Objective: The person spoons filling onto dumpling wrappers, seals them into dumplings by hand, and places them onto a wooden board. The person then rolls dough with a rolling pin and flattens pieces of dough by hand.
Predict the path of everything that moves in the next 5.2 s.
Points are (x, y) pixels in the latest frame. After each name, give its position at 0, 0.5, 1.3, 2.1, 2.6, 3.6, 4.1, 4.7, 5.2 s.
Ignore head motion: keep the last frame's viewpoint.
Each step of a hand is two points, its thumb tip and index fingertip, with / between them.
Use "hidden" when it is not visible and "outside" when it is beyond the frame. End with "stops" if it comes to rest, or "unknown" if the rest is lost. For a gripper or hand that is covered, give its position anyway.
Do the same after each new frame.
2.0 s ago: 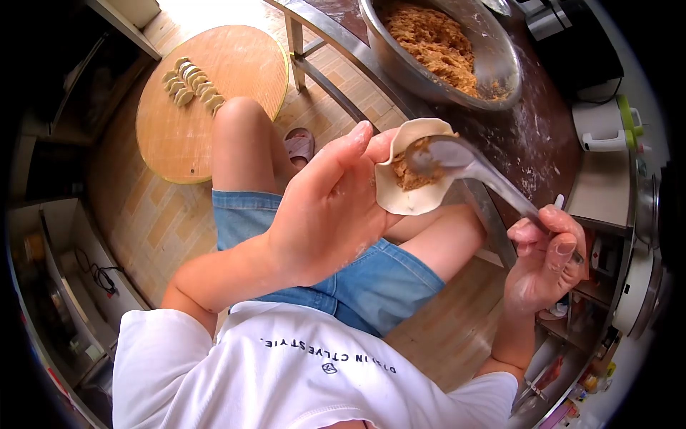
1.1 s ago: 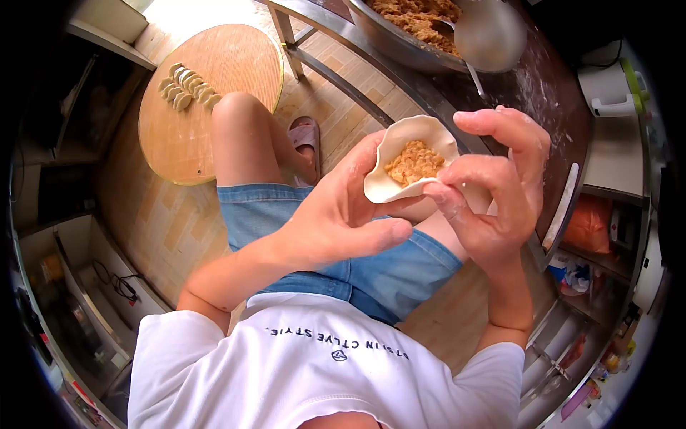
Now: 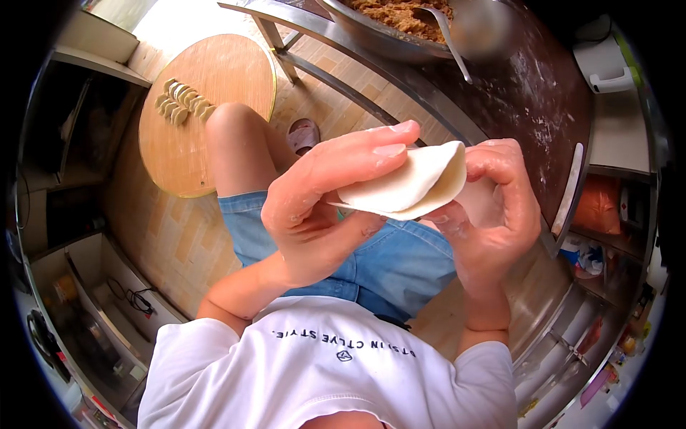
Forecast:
dumpling wrapper with filling: (409, 181) (412, 197) (402, 197) (392, 193) (385, 177) (394, 210) (393, 213) (409, 213) (397, 193)
left hand: (394, 209)/(394, 148) (412, 208)/(399, 164) (396, 215)/(405, 158) (391, 228)/(396, 141) (402, 224)/(399, 126) (410, 238)/(404, 154) (410, 235)/(425, 154) (392, 195)/(378, 185) (388, 216)/(384, 166)
right hand: (411, 215)/(458, 169) (433, 203)/(458, 195) (428, 198)/(463, 185) (407, 206)/(449, 177) (420, 187)/(463, 161) (392, 231)/(452, 183) (407, 226)/(447, 195) (383, 285)/(462, 213) (388, 228)/(441, 187)

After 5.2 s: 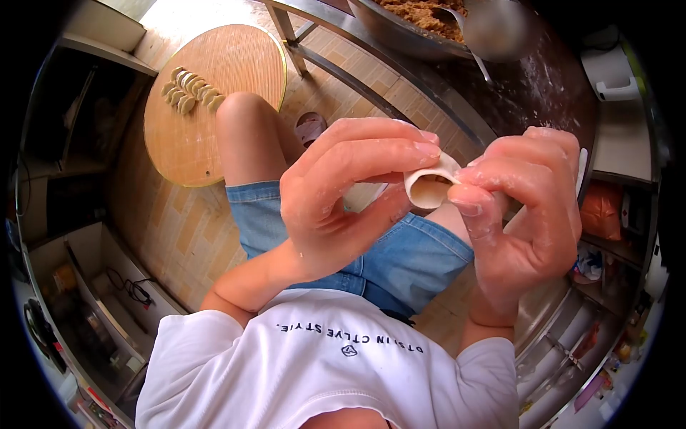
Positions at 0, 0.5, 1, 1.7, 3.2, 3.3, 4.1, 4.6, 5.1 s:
dumpling wrapper with filling: (432, 180) (428, 181) (436, 198) (434, 213) (410, 181) (415, 174) (425, 179) (422, 205) (427, 223)
left hand: (419, 203)/(421, 153) (408, 209)/(414, 154) (401, 202)/(448, 142) (399, 199)/(439, 159) (368, 154)/(436, 141) (382, 144)/(435, 147) (373, 133)/(438, 143) (321, 85)/(451, 164) (359, 92)/(451, 202)
right hand: (425, 213)/(474, 176) (411, 224)/(459, 180) (424, 229)/(458, 182) (424, 208)/(456, 180) (429, 211)/(412, 139) (431, 198)/(411, 138) (453, 198)/(446, 151) (435, 223)/(439, 203) (424, 282)/(413, 249)

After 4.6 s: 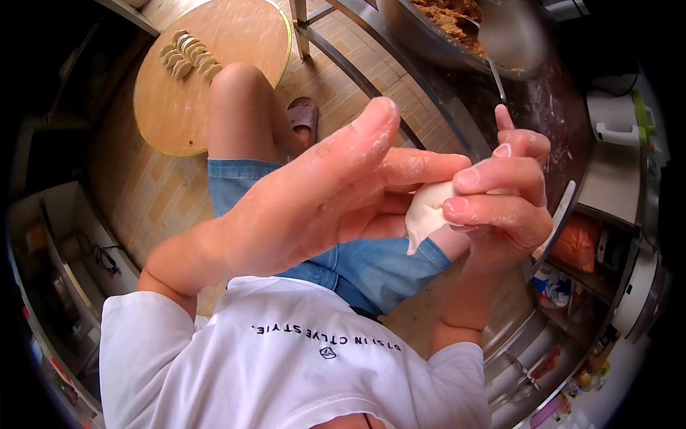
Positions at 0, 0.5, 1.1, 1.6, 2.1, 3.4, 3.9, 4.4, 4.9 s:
dumpling wrapper with filling: (431, 210) (432, 229) (426, 259) (434, 201) (435, 182) (452, 215) (430, 211) (440, 191) (449, 158)
left hand: (360, 60)/(460, 173) (392, 80)/(453, 211) (359, 93)/(453, 204) (367, 91)/(462, 160) (383, 106)/(468, 146) (367, 84)/(475, 199) (355, 73)/(479, 180) (378, 90)/(473, 155) (383, 100)/(472, 120)
right hand: (442, 231)/(444, 211) (419, 289)/(412, 254) (419, 301)/(413, 252) (444, 223)/(440, 175) (445, 170)/(449, 151) (423, 289)/(418, 245) (437, 240)/(432, 195) (470, 204)/(449, 152) (486, 148)/(467, 121)

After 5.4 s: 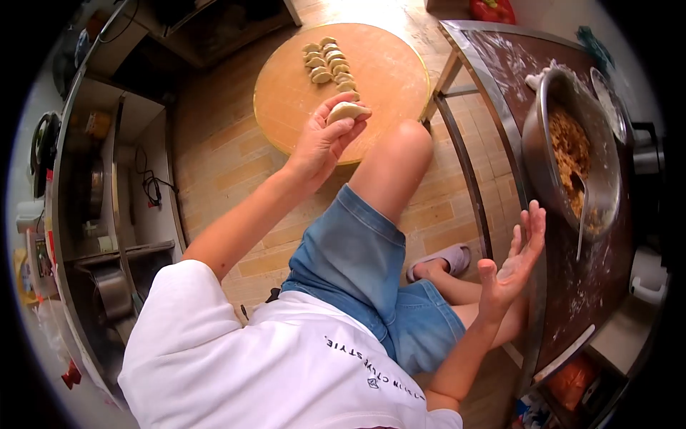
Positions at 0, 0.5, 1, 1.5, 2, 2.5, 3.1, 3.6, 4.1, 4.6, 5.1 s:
dumpling wrapper with filling: (347, 112) (483, 13) (525, 48) (507, 43) (479, 45) (501, 47) (322, 79) (326, 86) stops
left hand: (353, 120)/(351, 98) (490, 18)/(489, 13) (521, 53)/(518, 40) (510, 44)/(510, 39) (473, 47)/(487, 48) (498, 51)/(503, 49) (320, 82)/(324, 75) (326, 87)/(328, 83) (393, 53)/(393, 44) (480, 83)/(483, 74) (479, 87)/(485, 80)
right hand: (484, 265)/(540, 211) (467, 233)/(475, 219) (477, 246)/(482, 235) (483, 248)/(485, 239) (484, 252)/(485, 242) (490, 253)/(489, 245) (463, 233)/(461, 227) (457, 224)/(455, 219) (647, 119)/(642, 129) (602, 111)/(603, 110) (526, 48)/(527, 49)

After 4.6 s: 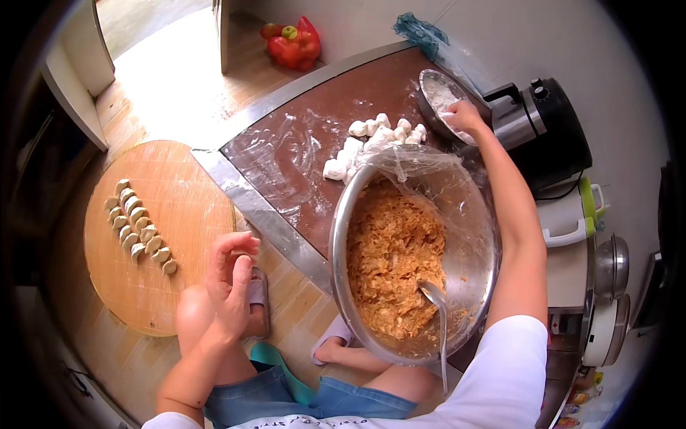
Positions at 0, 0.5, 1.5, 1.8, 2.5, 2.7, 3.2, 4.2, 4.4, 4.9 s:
large steel bowl of filling: (414, 257) (414, 257) (427, 272) (438, 278) (445, 232) (428, 256) stops
floury rolling pin: (497, 363) (497, 363) (497, 363) (497, 363) (417, 365) (416, 360) (386, 337) (383, 328) (375, 339) (372, 332)
small piece of dough: hidden hidden hidden hidden hidden hidden hidden (305, 211) (293, 298) (287, 298)
left hand: (245, 257)/(247, 236) (246, 262)/(251, 242) (358, 276)/(348, 261) (360, 267)/(359, 265) (424, 201)/(420, 201) (341, 203)/(340, 195) (255, 176)/(260, 170) (305, 218)/(314, 205) (287, 300)/(296, 292) (328, 319)/(344, 282)
right hand: (445, 120)/(446, 116) (306, 134)/(312, 127) (553, 221)/(548, 210) (505, 340)/(504, 336) (397, 379)/(422, 371) (404, 372)/(423, 365) (370, 361)/(387, 351) (371, 356)/(386, 345) (364, 370)/(376, 359) (362, 366)/(373, 355)

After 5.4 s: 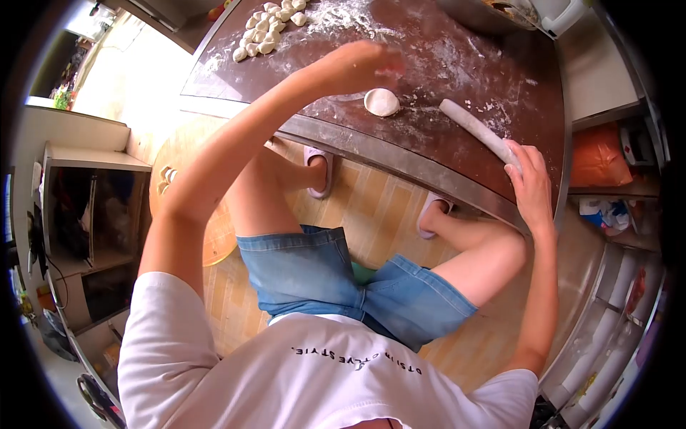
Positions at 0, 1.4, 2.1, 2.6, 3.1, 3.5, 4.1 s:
floury rolling pin: (488, 136) (468, 141) (465, 106) (464, 108) (460, 122) (463, 123) (469, 105)
small piece of dough: (382, 102) (424, 106) (424, 93) (422, 94) (425, 100) (421, 99) (417, 93)
left hand: (393, 83)/(401, 69) (428, 101)/(423, 93) (432, 89)/(432, 85) (432, 92)/(426, 85) (435, 93)/(427, 90) (432, 88)/(431, 87) (433, 85)/(434, 84)
right hand: (512, 167)/(511, 143) (447, 151)/(453, 120) (455, 82)/(466, 67) (452, 88)/(467, 69) (451, 119)/(463, 99) (451, 115)/(464, 95) (453, 81)/(467, 67)

